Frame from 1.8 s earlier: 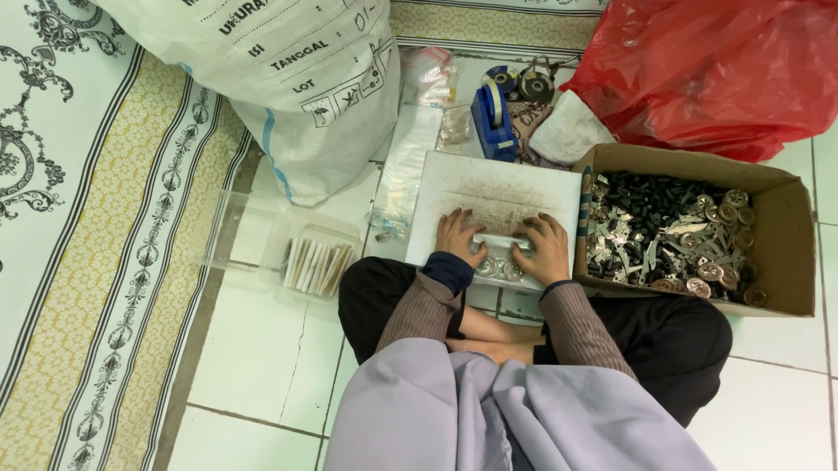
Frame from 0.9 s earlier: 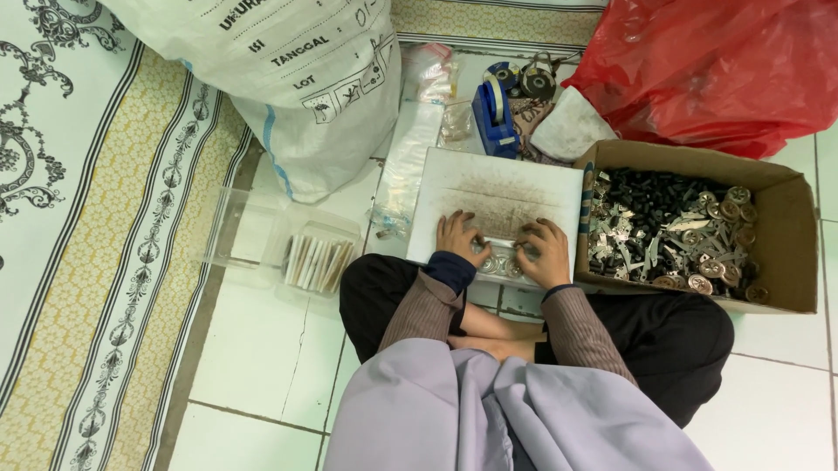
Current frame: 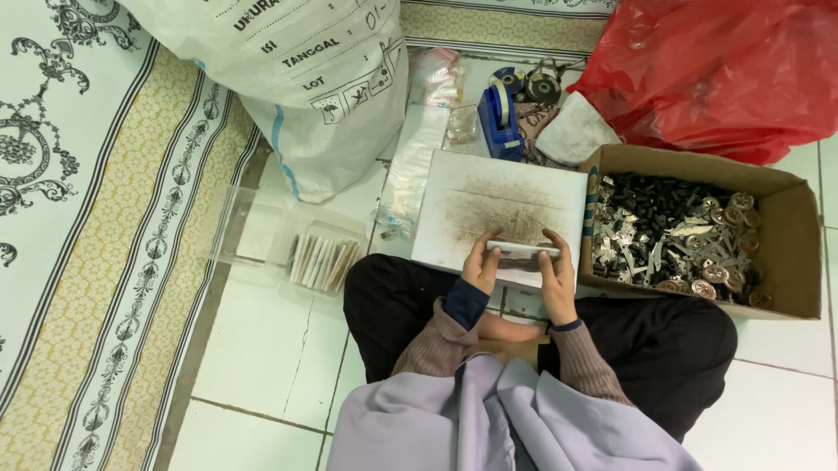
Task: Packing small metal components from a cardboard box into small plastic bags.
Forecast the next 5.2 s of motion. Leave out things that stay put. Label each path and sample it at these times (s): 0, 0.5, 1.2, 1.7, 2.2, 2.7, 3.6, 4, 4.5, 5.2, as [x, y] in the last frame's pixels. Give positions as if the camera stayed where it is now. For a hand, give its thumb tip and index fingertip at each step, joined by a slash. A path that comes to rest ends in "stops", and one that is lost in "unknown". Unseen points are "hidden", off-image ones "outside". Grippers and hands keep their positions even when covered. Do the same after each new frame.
small plastic bag of metal discs: [520, 254] [521, 250] [509, 251] [494, 240] [476, 216] [448, 201] [454, 195] stops
left hand: [497, 247]/[498, 228] [498, 246]/[494, 220] [500, 239]/[502, 227] [488, 235]/[488, 217] [468, 209]/[469, 204] [430, 187]/[431, 182] [438, 190]/[439, 184] stops
right hand: [544, 251]/[548, 229] [544, 248]/[541, 225] [535, 235]/[524, 227] [513, 227]/[502, 220] [485, 202]/[482, 192] [510, 132]/[518, 129] [515, 125]/[520, 129] [520, 147]/[527, 152] [520, 157]/[528, 158] [535, 148]/[539, 150]

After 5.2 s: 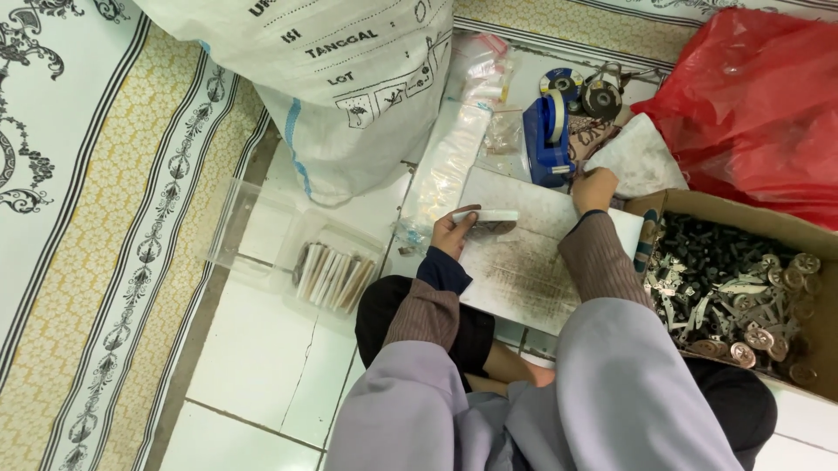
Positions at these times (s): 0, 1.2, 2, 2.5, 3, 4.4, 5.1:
small plastic bag of metal discs: [491, 221] [501, 277] [528, 290] [533, 308] [548, 313] [557, 323] [558, 318]
left hand: [476, 214]/[476, 205] [495, 263]/[497, 255] [508, 284]/[512, 274] [515, 296]/[519, 284] [558, 330]/[539, 299] [552, 328]/[540, 314] [549, 321]/[538, 288]
right hand: [584, 176]/[587, 178] [513, 272]/[515, 265] [527, 299]/[566, 264] [533, 332]/[549, 265] [560, 309]/[566, 297] [589, 317]/[586, 301] [584, 316]/[591, 282]

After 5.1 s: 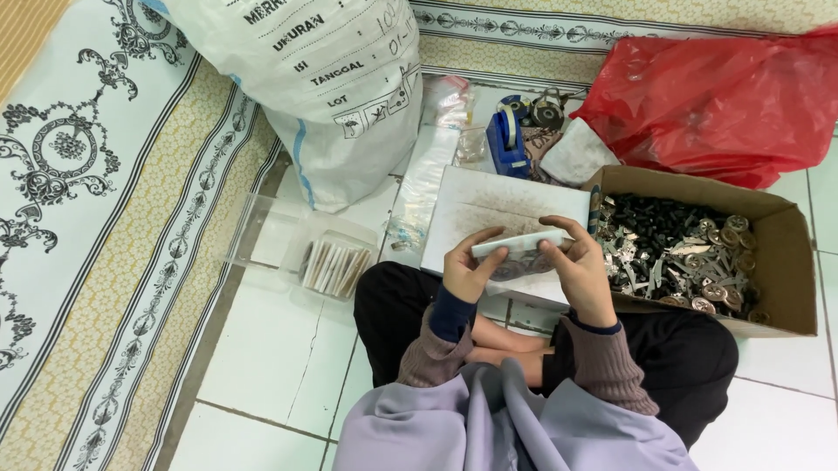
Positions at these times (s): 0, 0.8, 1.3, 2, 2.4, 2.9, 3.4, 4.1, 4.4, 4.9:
small plastic bag of metal discs: [520, 251] [484, 265] [358, 249] [312, 245] [315, 242] hidden hidden hidden hidden hidden
left hand: [512, 253]/[502, 230] [489, 276]/[479, 247] [348, 264]/[342, 256] [314, 257]/[308, 251] [322, 249]/[308, 238] [322, 250]/[309, 239] [326, 247]/[317, 239] [318, 253]/[316, 249] [324, 254]/[316, 248] [322, 252]/[322, 254]
right hand: [540, 244]/[541, 217] [504, 265]/[503, 258] [371, 238]/[370, 231] [327, 243]/[315, 229] [325, 250]/[307, 223] [328, 249]/[320, 217] [338, 247]/[343, 224] [328, 238]/[333, 226] [332, 247]/[325, 228] [330, 243]/[319, 224]

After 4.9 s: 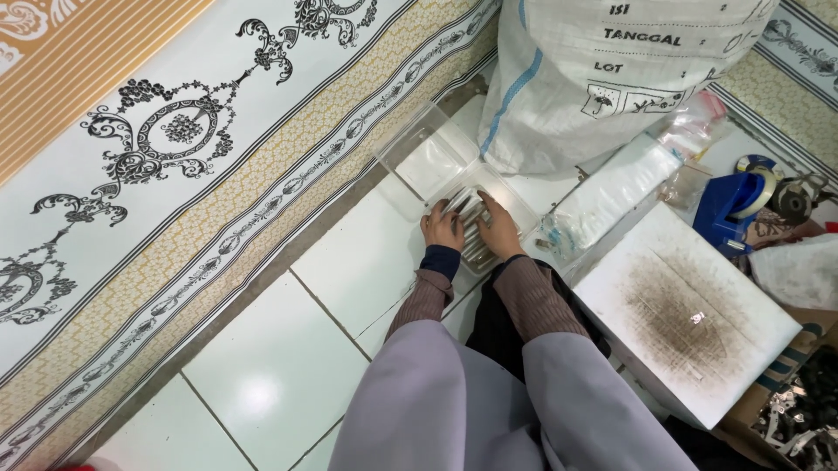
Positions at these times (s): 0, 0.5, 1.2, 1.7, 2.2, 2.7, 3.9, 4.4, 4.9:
left hand: [460, 216]/[458, 216] [465, 218]/[460, 219] [504, 226]/[499, 210] [670, 330]/[675, 313] outside outside/[794, 456] outside/[772, 457] [796, 451]/[800, 441] [805, 462]/[803, 459]
right hand: [479, 215]/[479, 190] [484, 214]/[485, 194] [538, 223]/[553, 200] [694, 346]/[720, 327] outside outside outside outside outside

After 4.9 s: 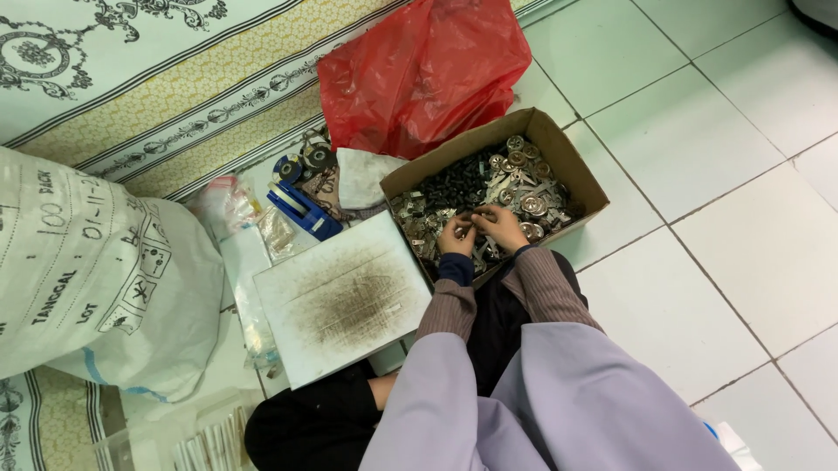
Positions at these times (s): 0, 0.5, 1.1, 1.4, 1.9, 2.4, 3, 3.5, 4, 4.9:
round silver metal component: [471, 220] [471, 229] [442, 243] [353, 320] [324, 351] [309, 331] stops
round silver metal component: hidden hidden hidden hidden hidden hidden [460, 234] [450, 227] [455, 219] [392, 294]
left hand: [474, 224]/[469, 226] [471, 230]/[467, 220] [450, 230]/[451, 225] [394, 292]/[398, 285] [372, 330]/[372, 313] [444, 246]/[429, 225] [453, 245]/[448, 233] [445, 226]/[443, 226] [448, 224]/[443, 226] [396, 303]/[398, 299]
right hand: [473, 213]/[477, 210] [481, 216]/[485, 208] [463, 226]/[456, 217] [403, 286]/[396, 286] [390, 312]/[368, 312] [459, 234]/[457, 220] [458, 247]/[465, 224] [446, 234]/[452, 224] [458, 217]/[462, 211] [394, 302]/[389, 300]

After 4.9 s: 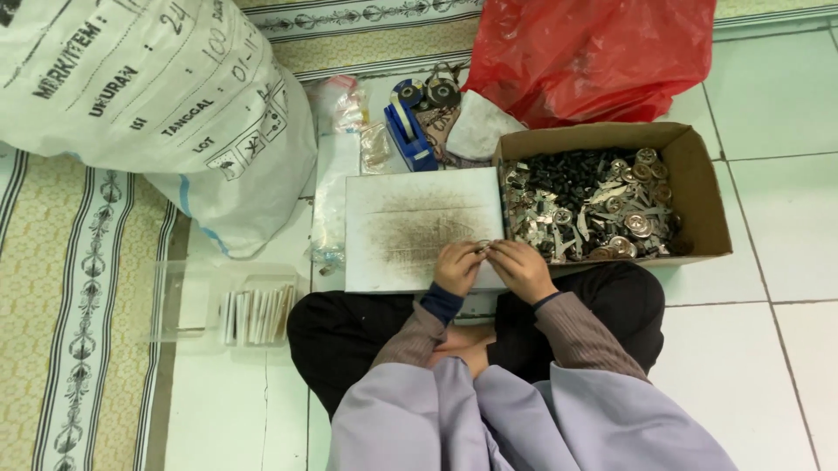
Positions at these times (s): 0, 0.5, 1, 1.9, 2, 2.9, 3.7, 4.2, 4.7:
round silver metal component: [482, 246] [455, 259] [456, 252] [458, 238] stops
round silver metal component: hidden hidden hidden [560, 205] [565, 208] [457, 252] stops
left hand: [482, 256]/[487, 253] [460, 276]/[453, 250] [499, 259]/[494, 233] [557, 216]/[559, 195] [559, 210]/[566, 194] [453, 255]/[446, 237] [584, 220]/[581, 201] [574, 228]/[567, 224] [568, 218]/[565, 201]
right hand: [489, 253]/[486, 249] [463, 270]/[461, 262] [516, 231]/[521, 216] [566, 203]/[562, 206] [565, 208]/[568, 198] [462, 236]/[465, 224] [610, 217]/[617, 205] [608, 230]/[614, 231] [580, 201]/[580, 205]

